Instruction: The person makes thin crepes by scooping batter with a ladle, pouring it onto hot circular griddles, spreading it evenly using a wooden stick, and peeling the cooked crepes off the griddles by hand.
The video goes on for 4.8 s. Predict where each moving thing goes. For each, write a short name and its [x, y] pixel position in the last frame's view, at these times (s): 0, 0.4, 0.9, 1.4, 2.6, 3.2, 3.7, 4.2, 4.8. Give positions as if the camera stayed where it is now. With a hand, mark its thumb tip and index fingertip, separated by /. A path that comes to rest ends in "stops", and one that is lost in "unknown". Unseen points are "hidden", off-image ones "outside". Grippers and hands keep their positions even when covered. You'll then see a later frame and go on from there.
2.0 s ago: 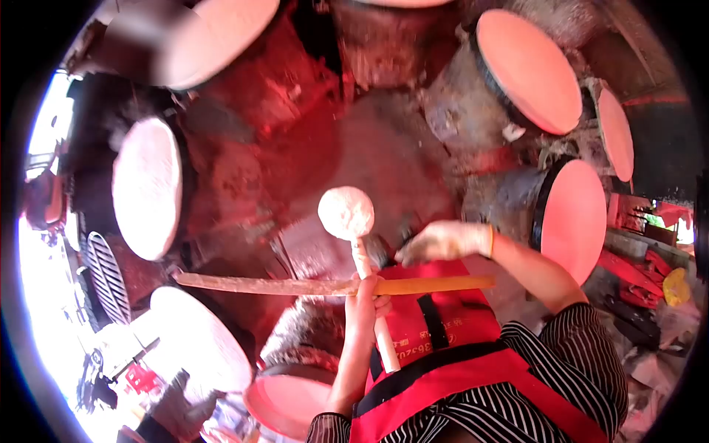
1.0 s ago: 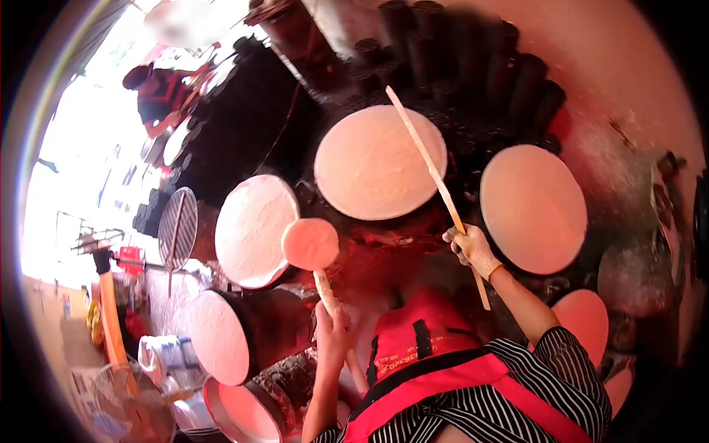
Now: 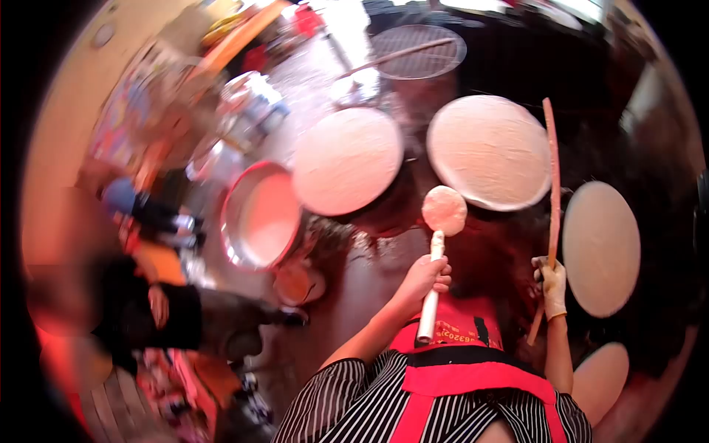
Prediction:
ladle with white handle: [436, 249] [378, 259] [321, 217] [310, 210] [287, 147] [312, 144] [499, 126] [528, 142] [489, 108]
long flat wooden stick: [555, 219] [479, 181] [424, 160] [423, 165] [456, 43] [463, 87] [539, 154] [546, 228] [513, 202]
thin round cooked crepe: [490, 152] [490, 152] [490, 152] [490, 152] [407, 43] [411, 54] stops
left hand: [449, 258]/[443, 261] [389, 263]/[386, 269] [324, 223]/[330, 222] [311, 216]/[318, 214] [286, 155]/[293, 153] [317, 150]/[320, 151] [483, 139]/[481, 128] [522, 156]/[518, 150] [481, 125]/[478, 120]
right hand: [543, 255]/[538, 264] [489, 219]/[490, 226] [439, 190]/[450, 166] [459, 174]/[463, 173] [440, 46]/[445, 51] [464, 105]/[459, 109] [574, 226]/[570, 196] [536, 255]/[545, 245] [507, 206]/[515, 201]

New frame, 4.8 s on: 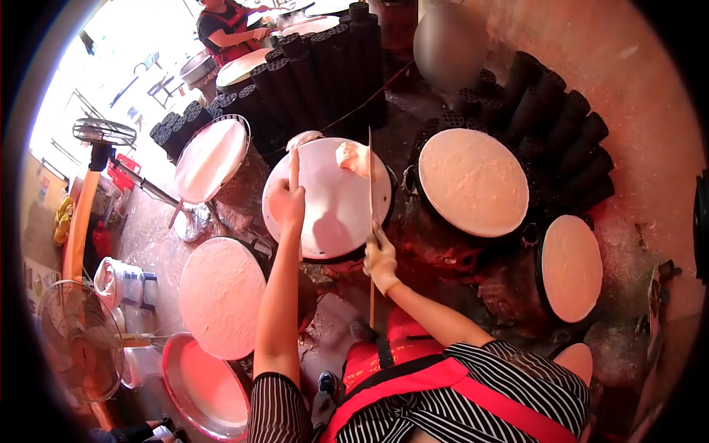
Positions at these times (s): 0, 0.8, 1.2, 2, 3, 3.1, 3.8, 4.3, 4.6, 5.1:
ladle with white handle: [295, 168] [279, 312] [288, 334] [333, 334] [313, 323] [306, 318] [256, 370] [274, 374] [292, 359] [330, 327]
long flat wooden stick: [372, 225] [340, 211] [346, 205] [375, 176] [377, 217] [388, 196] [276, 262] [360, 273] [359, 278] [410, 239]
left hand: [297, 188]/[292, 185] [294, 314]/[294, 324] [302, 330]/[300, 334] [348, 330]/[349, 333] [329, 321]/[329, 320] [321, 317]/[321, 316] [267, 368]/[267, 365] [285, 376]/[286, 367] [306, 362]/[305, 355] [346, 329]/[342, 324]
right hand: [369, 233]/[373, 222] [343, 213]/[340, 207] [347, 210]/[345, 202] [371, 177]/[362, 177] [405, 210]/[394, 208] [404, 211]/[394, 207] [282, 271]/[280, 271] [361, 282]/[359, 273] [371, 294]/[364, 279] [424, 244]/[413, 239]

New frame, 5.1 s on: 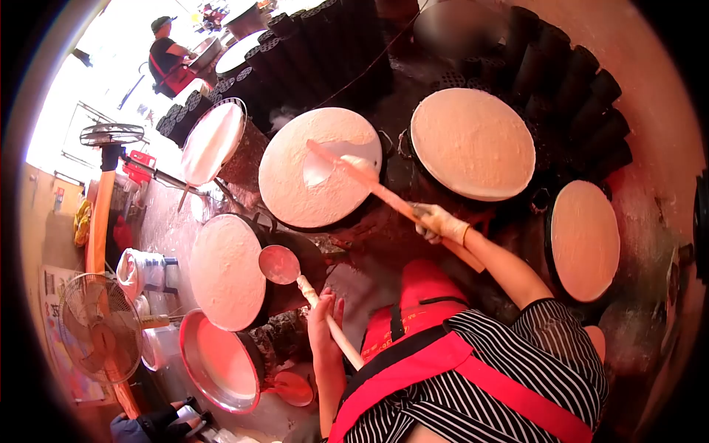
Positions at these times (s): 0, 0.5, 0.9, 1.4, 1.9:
ladle with white handle: [311, 296] [302, 292] [297, 292] [295, 300] [286, 272]
long flat wooden stick: [399, 205] [382, 187] [374, 200] [362, 203] [363, 221]
left hand: [325, 298]/[325, 293] [318, 293]/[320, 288] [308, 299]/[308, 299] [306, 306]/[308, 303] [296, 275]/[297, 279]
right hand: [412, 210]/[403, 205] [376, 190]/[373, 179] [364, 201]/[366, 193] [366, 213]/[369, 202] [383, 237]/[379, 225]

